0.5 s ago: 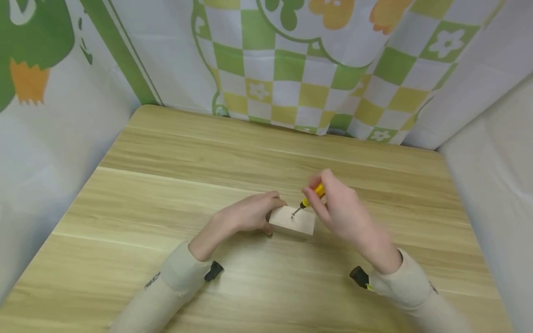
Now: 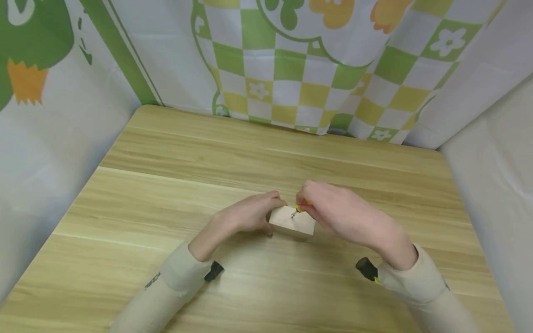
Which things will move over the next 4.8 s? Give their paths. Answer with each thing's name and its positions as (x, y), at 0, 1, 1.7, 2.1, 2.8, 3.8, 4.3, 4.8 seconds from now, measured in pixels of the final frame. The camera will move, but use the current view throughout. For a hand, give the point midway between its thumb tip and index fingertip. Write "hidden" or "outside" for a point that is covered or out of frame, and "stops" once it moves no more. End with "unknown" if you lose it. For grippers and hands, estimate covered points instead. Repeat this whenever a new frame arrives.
yellow screwdriver: (311, 198) (307, 200) (307, 208) (313, 204) (318, 218) (308, 197) stops
left hand: (273, 222) (272, 222) (283, 216) (287, 215) (287, 215) (273, 217) stops

